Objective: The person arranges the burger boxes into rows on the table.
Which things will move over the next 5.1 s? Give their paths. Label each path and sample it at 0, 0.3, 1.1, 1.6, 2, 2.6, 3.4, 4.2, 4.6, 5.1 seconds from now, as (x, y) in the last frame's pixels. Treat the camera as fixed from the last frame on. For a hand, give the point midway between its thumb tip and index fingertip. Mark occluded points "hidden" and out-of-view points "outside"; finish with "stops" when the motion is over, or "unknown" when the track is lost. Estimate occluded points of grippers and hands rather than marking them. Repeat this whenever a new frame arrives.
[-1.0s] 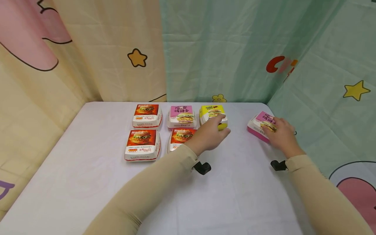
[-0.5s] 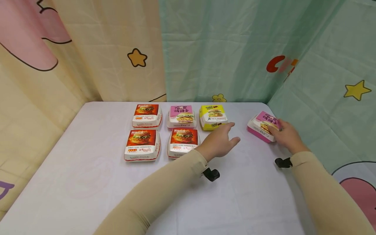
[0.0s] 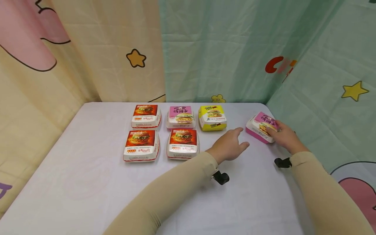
pink burger box: (261, 127) (261, 128) (261, 132) (262, 133) (261, 134) (259, 135) (249, 138) (234, 142) (229, 142) (226, 144)
left hand: (246, 137) (246, 139) (248, 139) (253, 139) (252, 139) (248, 138) (238, 139) (225, 140) (220, 141) (218, 141)
right hand: (274, 124) (273, 125) (271, 129) (273, 130) (272, 126) (267, 130) (256, 132) (241, 135) (236, 135) (232, 138)

